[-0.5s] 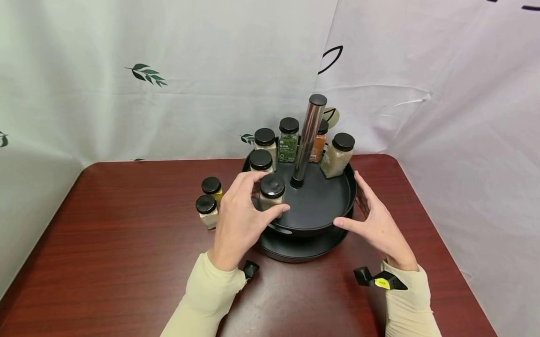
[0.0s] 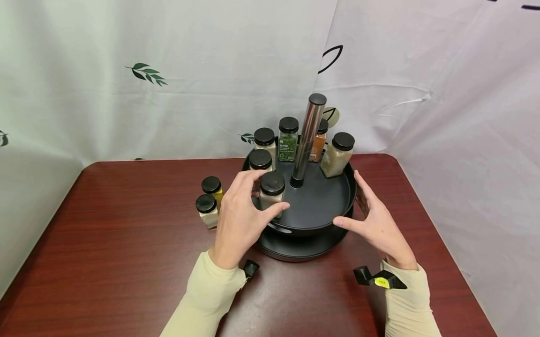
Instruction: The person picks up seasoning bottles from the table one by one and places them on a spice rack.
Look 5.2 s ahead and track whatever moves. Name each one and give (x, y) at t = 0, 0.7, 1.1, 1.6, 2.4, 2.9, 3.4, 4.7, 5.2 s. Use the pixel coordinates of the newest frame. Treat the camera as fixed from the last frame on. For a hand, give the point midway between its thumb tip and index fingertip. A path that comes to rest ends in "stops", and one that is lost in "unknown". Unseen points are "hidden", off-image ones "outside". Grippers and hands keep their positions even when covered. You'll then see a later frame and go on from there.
black-capped jar of pale seasoning: (272, 192) (263, 183) stops
left hand: (274, 190) (242, 188) (210, 187) (198, 197) (205, 206) (205, 208) (204, 209) (197, 209) (195, 206)
right hand: (343, 195) (344, 195) (350, 189) (351, 187) (349, 191) (347, 192) (348, 192) (345, 195) (345, 195)

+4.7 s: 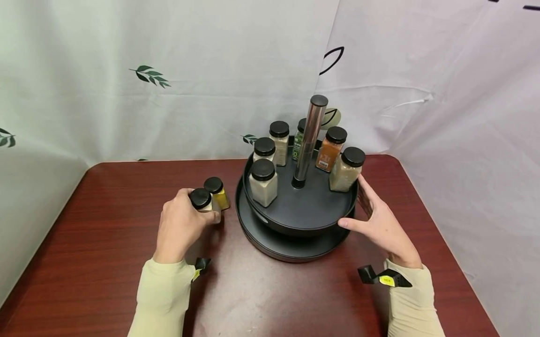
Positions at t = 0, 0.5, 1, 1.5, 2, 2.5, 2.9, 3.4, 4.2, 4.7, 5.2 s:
black-capped jar of cream seasoning: (205, 204) (203, 201) (202, 200) (204, 197) (217, 197) (240, 199) (262, 195) (285, 200) (293, 199) stops
left hand: (200, 207) (198, 203) (199, 200) (203, 198) (216, 198) (242, 200) (264, 197) (287, 200) (292, 199) (286, 198) (237, 185)

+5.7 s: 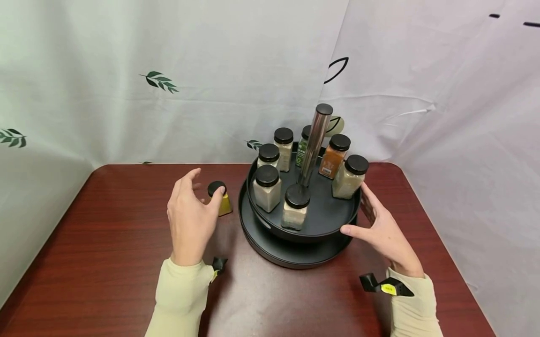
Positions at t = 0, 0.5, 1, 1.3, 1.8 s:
left hand: (204, 178) (208, 183) (214, 191) (213, 191) (213, 199)
right hand: (350, 204) (350, 204) (355, 197) stops

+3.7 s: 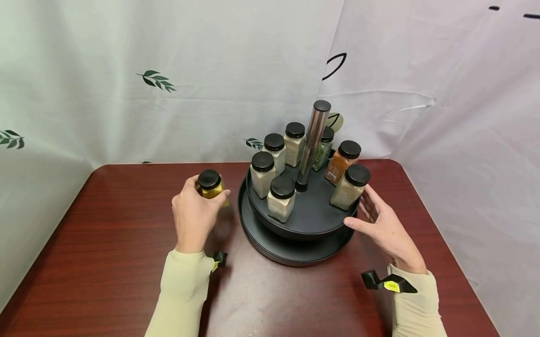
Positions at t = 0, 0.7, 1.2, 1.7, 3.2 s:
black-capped jar of yellow seasoning: (213, 187) (211, 186) (223, 196) (251, 207) (319, 205)
left hand: (208, 185) (210, 184) (224, 195) (256, 206) (320, 203)

